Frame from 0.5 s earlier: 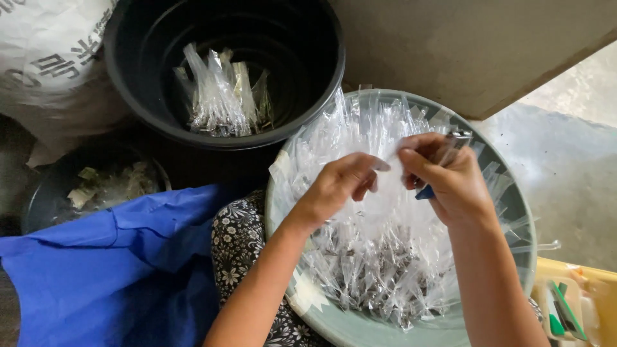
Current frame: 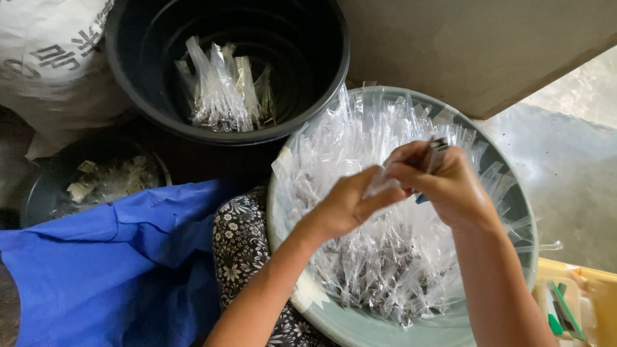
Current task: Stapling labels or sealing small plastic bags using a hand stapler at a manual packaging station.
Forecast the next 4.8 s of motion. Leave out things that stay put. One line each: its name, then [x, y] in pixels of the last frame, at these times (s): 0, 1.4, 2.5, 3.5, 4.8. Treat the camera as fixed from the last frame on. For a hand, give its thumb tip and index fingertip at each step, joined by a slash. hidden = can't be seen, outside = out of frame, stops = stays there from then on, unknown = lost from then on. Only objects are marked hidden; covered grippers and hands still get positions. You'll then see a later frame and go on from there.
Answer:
metal stapler with blue end: [431, 166] [436, 166] [475, 162] [433, 204] [468, 174]
small clear plastic bag: [382, 183] [389, 181] [283, 60] hidden hidden
left hand: [398, 191]/[394, 203] [397, 195]/[401, 201] [269, 118]/[267, 118] [353, 152]/[347, 152] [409, 224]/[406, 236]
right hand: [395, 173]/[397, 162] [397, 167]/[404, 161] [464, 143]/[459, 151] [408, 191]/[408, 194] [428, 177]/[432, 167]

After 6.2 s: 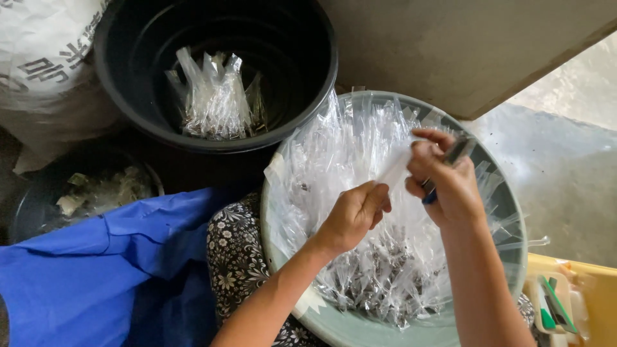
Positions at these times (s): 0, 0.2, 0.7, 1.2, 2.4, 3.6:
metal stapler with blue end: [447, 164] [408, 179] [446, 150] [407, 192] [434, 182] [537, 171]
small clear plastic bag: [393, 172] [376, 167] [391, 199] [222, 65] hidden hidden
small clear plastic bag: hidden hidden hidden hidden [381, 190] [453, 172]
left hand: [384, 185]/[388, 211] [379, 181]/[378, 199] [370, 224]/[356, 241] [232, 108]/[209, 83] [363, 159]/[344, 130] [333, 179]/[329, 164]
right hand: [412, 148]/[419, 140] [396, 151]/[388, 142] [450, 120]/[436, 149] [384, 184]/[385, 188] [394, 177]/[397, 164] [483, 171]/[492, 161]

